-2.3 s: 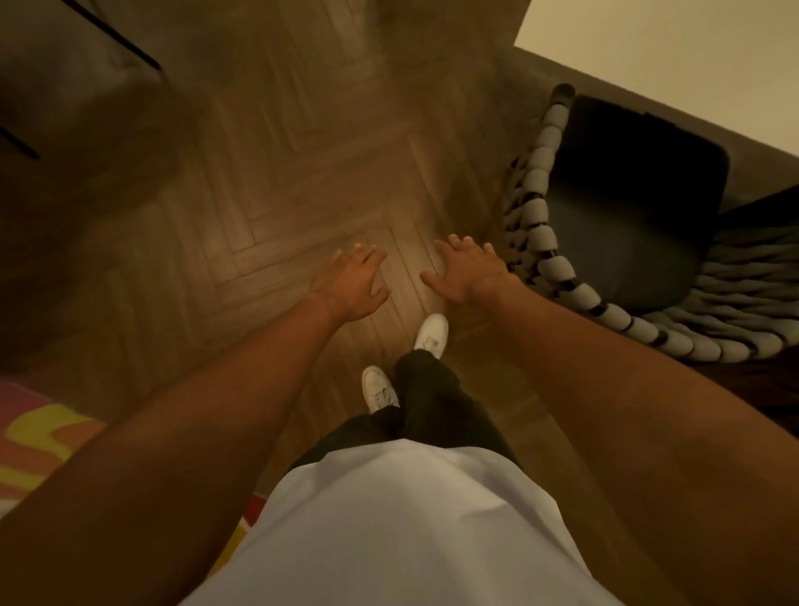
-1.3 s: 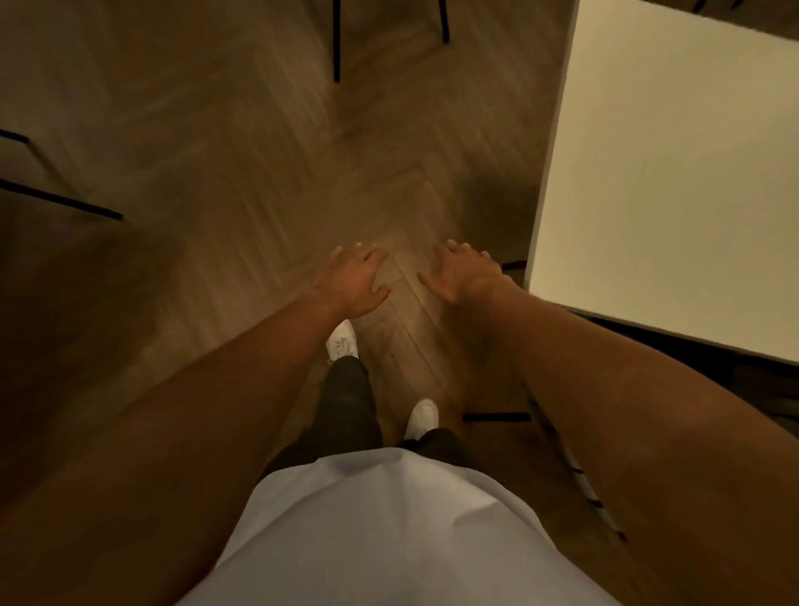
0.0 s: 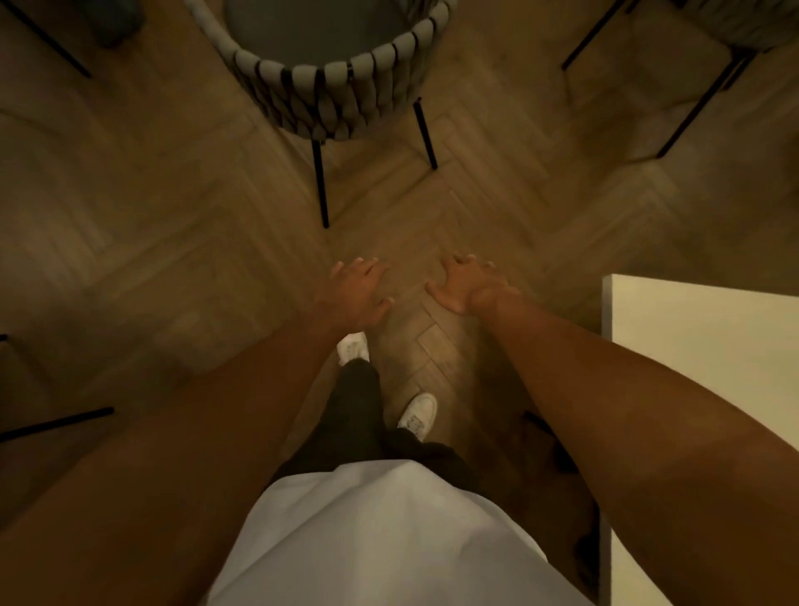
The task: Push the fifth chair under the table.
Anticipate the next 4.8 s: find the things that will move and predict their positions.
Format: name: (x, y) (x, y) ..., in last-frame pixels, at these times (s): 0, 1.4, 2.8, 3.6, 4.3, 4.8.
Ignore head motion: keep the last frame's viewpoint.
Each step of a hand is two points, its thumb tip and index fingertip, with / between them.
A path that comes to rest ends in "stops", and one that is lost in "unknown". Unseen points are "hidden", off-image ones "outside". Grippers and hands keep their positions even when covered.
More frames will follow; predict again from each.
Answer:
gray woven armchair: (325, 56) outside (393, 31) (478, 42) (649, 27) outside
left hand: (393, 298)/(383, 262) (374, 83)/(372, 83) (362, 168)/(374, 163) (407, 145)/(418, 152) (527, 109)/(536, 120) (582, 89)/(591, 104)
right hand: (426, 281)/(444, 255) (406, 65)/(414, 58) (393, 184)/(414, 184) (420, 178)/(440, 192) (526, 137)/(542, 153) (582, 112)/(593, 129)

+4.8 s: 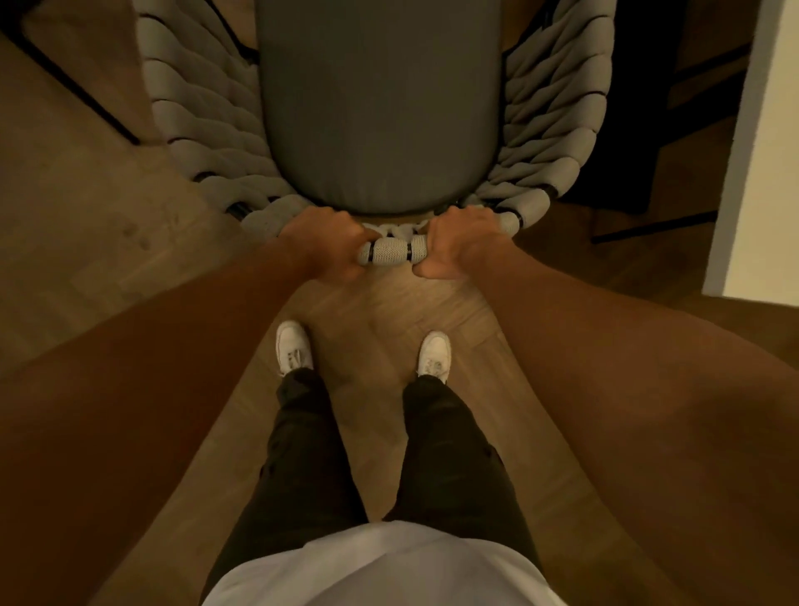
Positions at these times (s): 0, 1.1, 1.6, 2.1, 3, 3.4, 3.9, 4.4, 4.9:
gray woven armchair: (381, 122) (415, 42) outside outside outside outside outside outside outside
left hand: (374, 261)/(383, 239) (315, 165)/(335, 156) (286, 43)/(317, 47) outside/(255, 8) outside outside outside outside outside
right hand: (415, 267)/(437, 249) (347, 204)/(382, 201) (322, 93)/(349, 103) (244, 51)/(286, 77) (207, 27)/(244, 63) outside/(329, 18) outside/(343, 19) outside outside

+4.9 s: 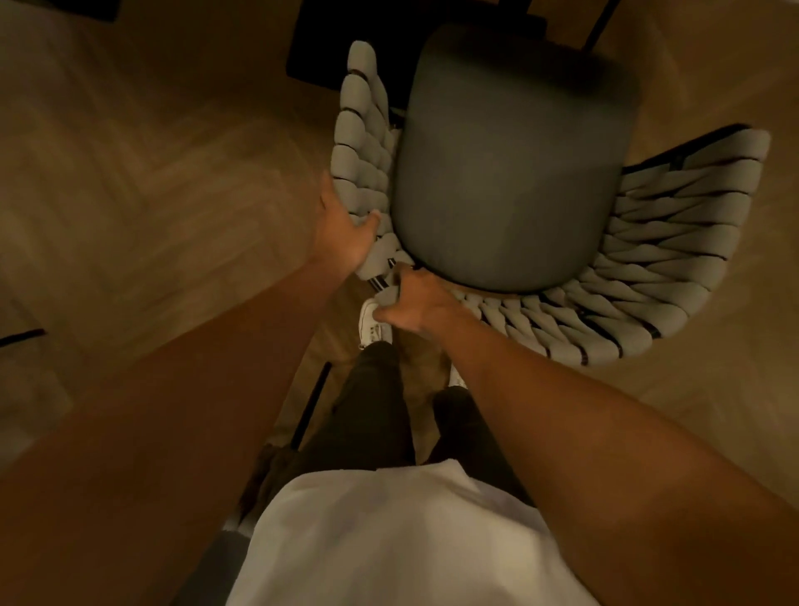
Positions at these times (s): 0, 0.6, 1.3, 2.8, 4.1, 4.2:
gray woven armchair: (514, 194) (510, 169) (502, 148) (552, 162) (566, 124) (562, 124)
left hand: (380, 208)/(331, 172) (374, 180)/(351, 142) (354, 118)/(334, 77) (586, 324)/(596, 275) (583, 301)/(574, 254) (539, 295)/(529, 244)
right hand: (373, 315)/(397, 273) (370, 282)/(391, 267) (342, 216)/(368, 208) (643, 255)/(680, 247) (645, 215)/(693, 184) (617, 221)/(642, 200)

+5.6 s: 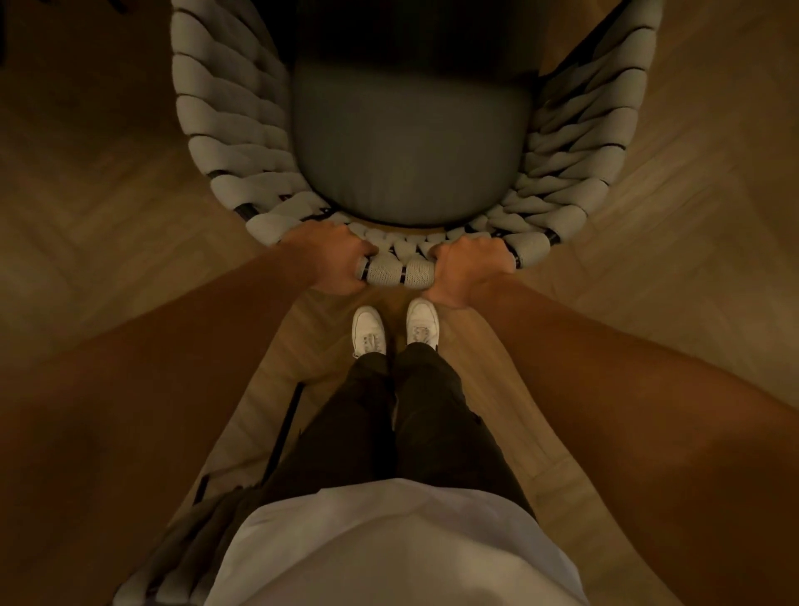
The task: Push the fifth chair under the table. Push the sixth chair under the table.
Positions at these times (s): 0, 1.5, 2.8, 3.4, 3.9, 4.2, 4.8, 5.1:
gray woven armchair: (409, 137) outside stops
gray woven armchair: (181, 550) (181, 550) outside outside outside outside outside outside
left hand: (374, 278)/(380, 251) outside (101, 582)/(108, 591) (85, 547)/(85, 554) (73, 507)/(52, 506) (32, 499)/(11, 487) (11, 488)/outside (39, 491)/(30, 452)
right hand: (422, 288)/(442, 264) (175, 546)/(83, 549) outside (35, 569)/(20, 572) (11, 495)/outside outside outside (11, 442)/(3, 402)

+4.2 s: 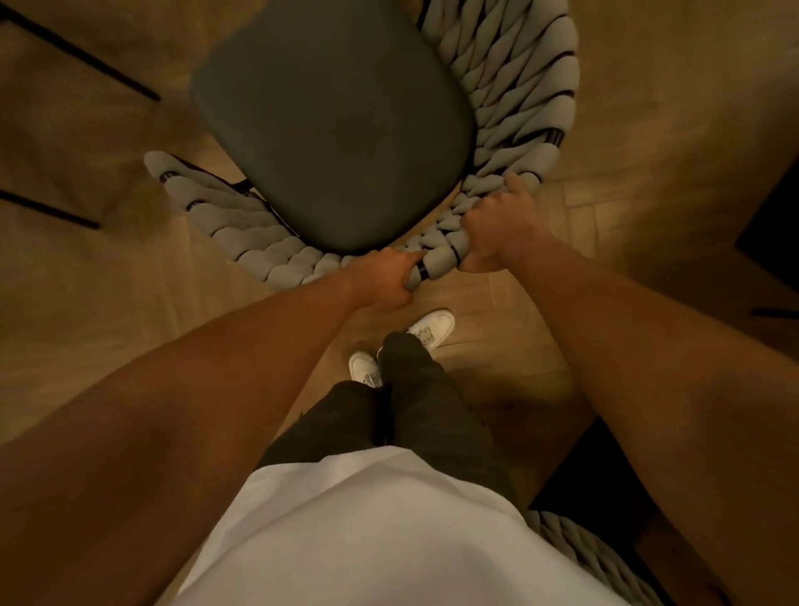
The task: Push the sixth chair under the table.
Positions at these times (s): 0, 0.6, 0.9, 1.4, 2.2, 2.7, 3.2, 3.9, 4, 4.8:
gray woven armchair: (356, 137) (455, 112) (485, 157) (502, 286) (476, 342) (481, 302) (599, 320) (690, 313) (690, 301) (743, 343)
left hand: (408, 294)/(426, 260) (427, 274)/(457, 252) (411, 297)/(446, 289) (371, 330)/(407, 327) (343, 352)/(375, 364) (345, 266)/(372, 293) (457, 268)/(472, 297) (559, 246)/(558, 278) (562, 227)/(559, 260) (632, 244)/(626, 277)
right hand: (456, 261)/(482, 239) (482, 267)/(515, 259) (465, 309)/(501, 308) (412, 370)/(438, 387) (353, 414)/(389, 416) (333, 327)/(357, 353) (438, 325)/(453, 356) (525, 300)/(526, 332) (525, 282)/(525, 316) (591, 285)/(579, 320)

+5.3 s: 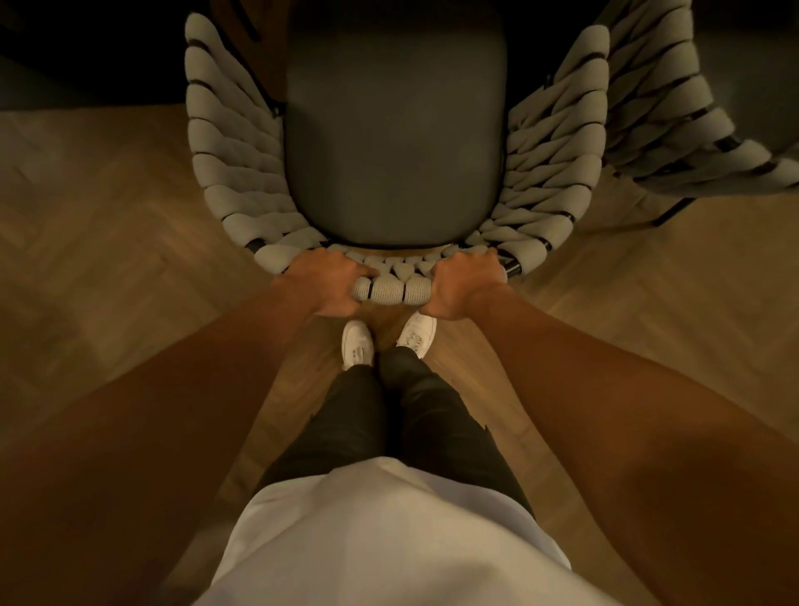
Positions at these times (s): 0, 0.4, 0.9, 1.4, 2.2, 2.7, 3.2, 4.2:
gray woven armchair: (395, 156) (385, 153) (413, 134) (427, 137) (441, 97) (451, 83) (420, 94) (379, 68)
left hand: (362, 296)/(381, 267) (392, 334)/(393, 269) (556, 269)/(527, 217) (557, 245)/(540, 194) (598, 161)/(573, 123) (563, 168)/(527, 144) (316, 187)/(259, 143) (266, 128)/(217, 101)
right hand: (422, 304)/(445, 285) (432, 307)/(439, 265) (572, 172)/(621, 132) (565, 149)/(587, 124) (589, 52)/(605, 27) (575, 91)/(578, 36) (376, 228)/(378, 195) (328, 215)/(334, 197)

